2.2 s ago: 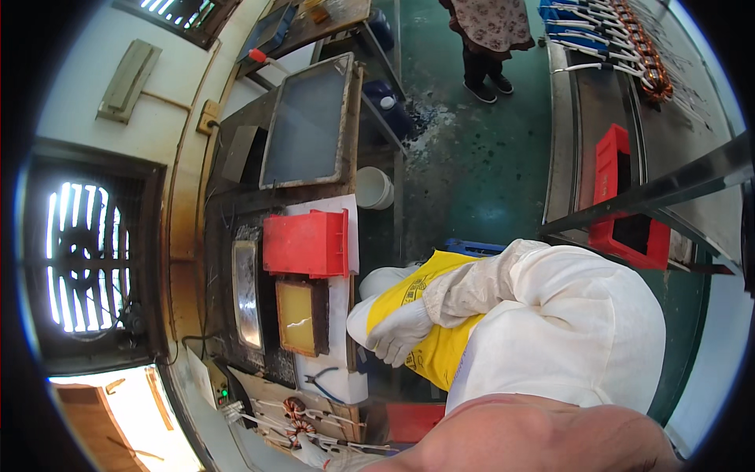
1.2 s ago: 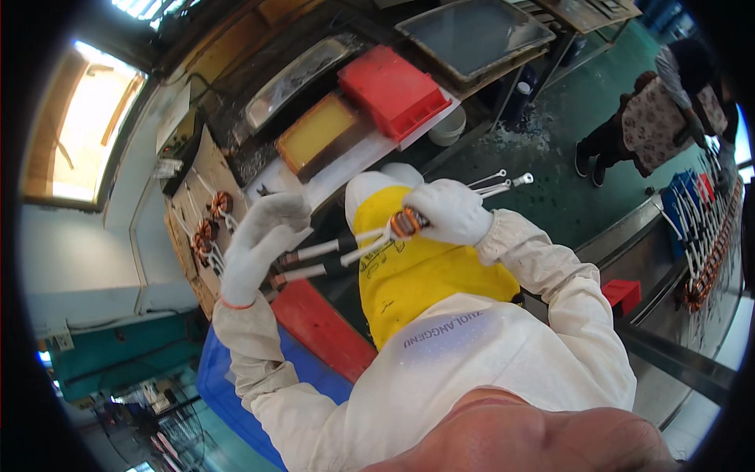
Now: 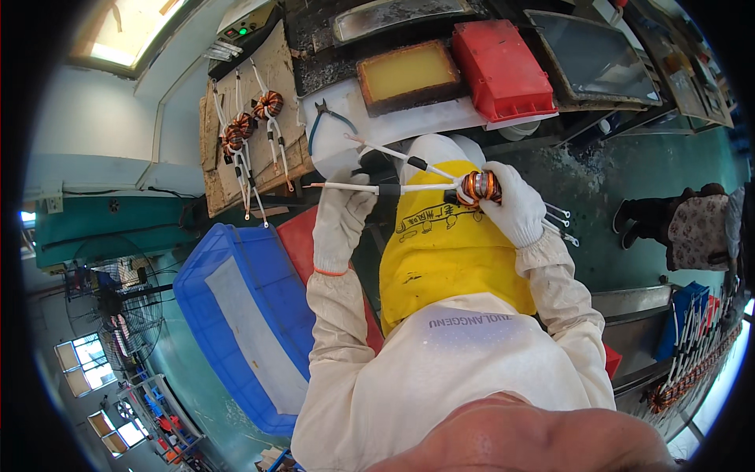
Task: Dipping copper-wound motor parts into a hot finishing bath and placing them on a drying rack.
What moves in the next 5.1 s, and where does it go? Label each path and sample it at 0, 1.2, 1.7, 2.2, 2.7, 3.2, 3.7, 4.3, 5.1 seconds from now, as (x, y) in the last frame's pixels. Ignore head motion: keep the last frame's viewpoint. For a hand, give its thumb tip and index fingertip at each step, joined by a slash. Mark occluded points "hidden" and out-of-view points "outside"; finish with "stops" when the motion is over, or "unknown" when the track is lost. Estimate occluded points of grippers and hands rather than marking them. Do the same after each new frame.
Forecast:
copper-wound toroidal coil with white leads: (478, 188) (508, 52) (508, 56) (505, 54) (504, 53) (503, 54) (484, 26) stops
left hand: (331, 190)/(348, 173) (489, 77)/(488, 49) (478, 56)/(473, 54) (475, 59)/(472, 55) (475, 59)/(472, 55) (475, 50)/(470, 46) (467, 23)/(467, 16) stops
right hand: (487, 201)/(488, 171) (516, 64)/(513, 37) (517, 65)/(515, 38) (515, 64)/(511, 36) (514, 63)/(510, 35) (508, 70)/(502, 32) (487, 42)/(488, 12) stops

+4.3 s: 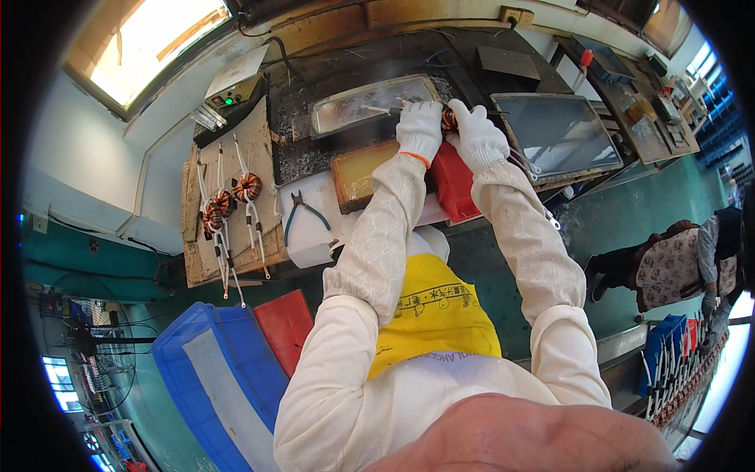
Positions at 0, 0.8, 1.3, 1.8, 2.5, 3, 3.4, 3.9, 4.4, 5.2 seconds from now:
copper-wound toroidal coil with white leads: (449, 119) (449, 118) (449, 119) (449, 120) (449, 120) (449, 120) (450, 122) (459, 128) (473, 135) (500, 158)
left hand: (436, 116)/(437, 109) (436, 117)/(437, 110) (434, 115)/(436, 113) (434, 115)/(436, 112) (433, 115)/(435, 112) (434, 117)/(436, 110) (436, 117)/(438, 113) (445, 124)/(448, 117) (457, 125)/(459, 117) (493, 138)/(507, 119)
right hand: (452, 137)/(456, 109) (452, 136)/(455, 106) (451, 136)/(454, 107) (452, 136)/(454, 106) (451, 136)/(454, 107) (451, 136)/(455, 106) (453, 139)/(456, 109) (461, 148)/(465, 119) (472, 151)/(483, 121) (482, 163)/(511, 147)

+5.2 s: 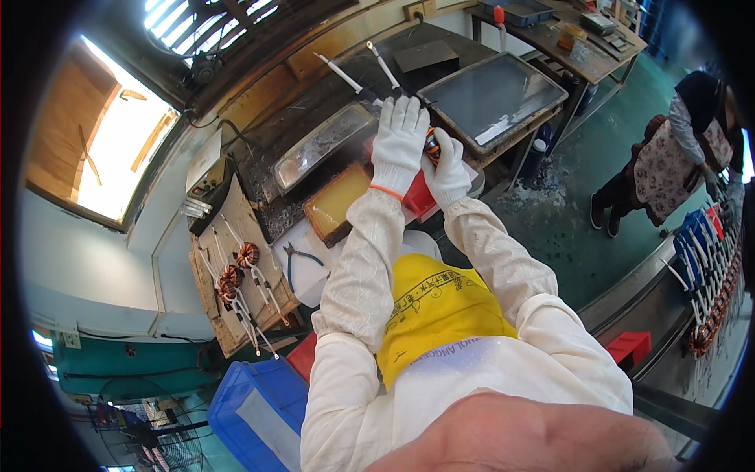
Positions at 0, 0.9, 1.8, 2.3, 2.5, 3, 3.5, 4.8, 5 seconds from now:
copper-wound toroidal coil with white leads: (432, 145) (428, 141) (426, 143) (427, 140) (426, 139) (428, 142) (497, 135) (593, 200) (613, 232)
left hand: (417, 131)/(421, 109) (414, 165)/(393, 145) (419, 170)/(409, 153) (422, 176)/(411, 152) (422, 176)/(418, 160) (422, 179)/(417, 162) (418, 175)/(417, 162) stops
right hand: (422, 157)/(437, 131) (417, 161)/(434, 134) (425, 164)/(441, 139) (424, 164)/(443, 139) (422, 162)/(442, 136) (424, 162)/(443, 139) (494, 150)/(506, 128) (576, 209)/(583, 190) (595, 236)/(604, 220)

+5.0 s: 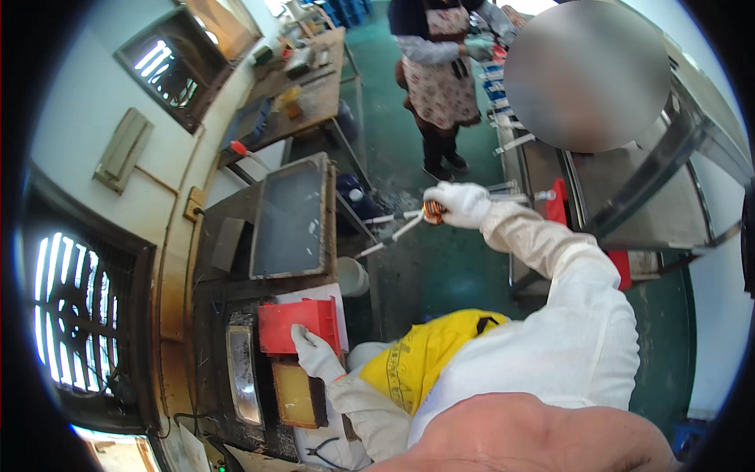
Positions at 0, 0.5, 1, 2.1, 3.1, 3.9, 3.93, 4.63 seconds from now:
copper-wound toroidal coil with white leads: (434, 211) (531, 161) (583, 124) (586, 135) (590, 145) stops
left hand: (306, 332)/(296, 325) (304, 328)/(295, 321) (151, 402)/(111, 357) (329, 358)/(335, 340) (355, 311)/(363, 296) (385, 285)/(373, 260) (388, 284)/(374, 259) (348, 184)/(300, 141)
right hand: (436, 216)/(428, 200) (533, 158)/(526, 147) (584, 110)/(590, 105) (572, 134)/(597, 128) (550, 155)/(546, 134) (436, 307)/(430, 305) (437, 309)/(430, 306) (459, 282)/(452, 278)

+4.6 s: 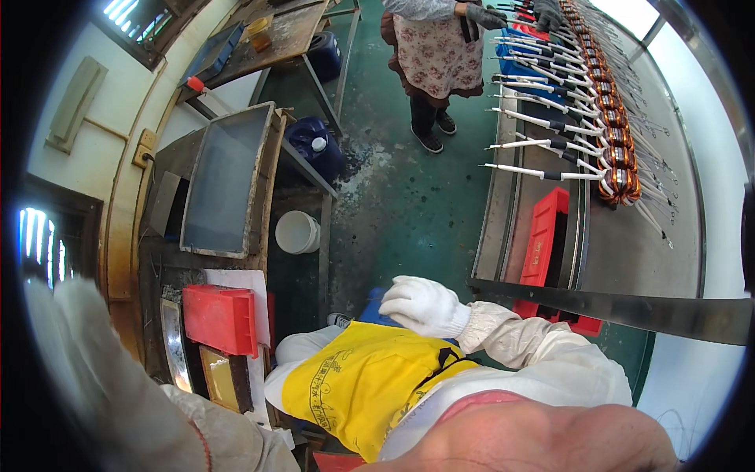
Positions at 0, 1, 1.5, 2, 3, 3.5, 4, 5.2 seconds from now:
left hand: (141, 334)/(83, 238) (217, 350)/(204, 323) (252, 351)/(251, 333) (254, 392)/(247, 377) (267, 467)/(258, 460) (260, 464)/(255, 460) (203, 330)/(201, 321) (265, 417)/(257, 404)
right hand: (395, 316)/(386, 310) (386, 323)/(378, 320) (384, 339)/(378, 336) (380, 349)/(373, 347) (318, 415)/(315, 428) (322, 425)/(327, 433) (356, 427)/(358, 435) (316, 451)/(306, 456)

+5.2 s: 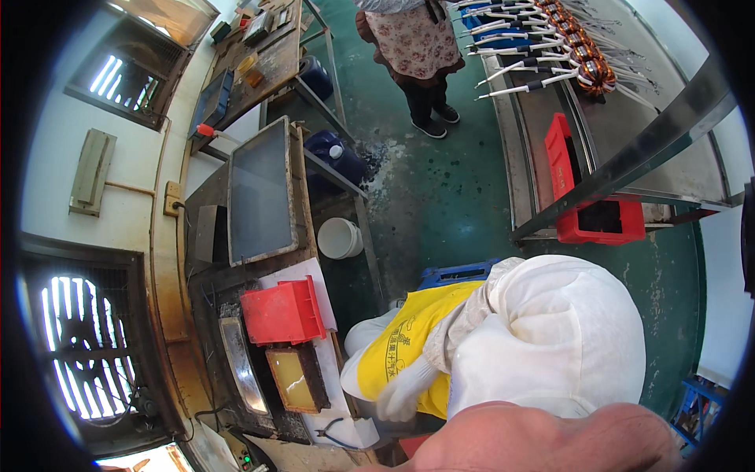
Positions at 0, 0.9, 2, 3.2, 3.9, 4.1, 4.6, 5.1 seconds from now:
copper-wound toroidal coil with white leads: hidden (388, 361) (386, 362) (374, 368) (264, 328) stops
left hand: (339, 400)/(329, 390) (402, 401)/(390, 390) (395, 432)/(386, 424) (369, 464)/(366, 451) (272, 351)/(258, 349) (270, 343)/(264, 343) stops
right hand: (397, 422)/(387, 430) (395, 361)/(383, 366) (398, 357)/(372, 358) (379, 364)/(357, 369) (272, 324)/(252, 326) (272, 317)/(251, 323) (268, 321)/(248, 327) (267, 321)/(248, 327)

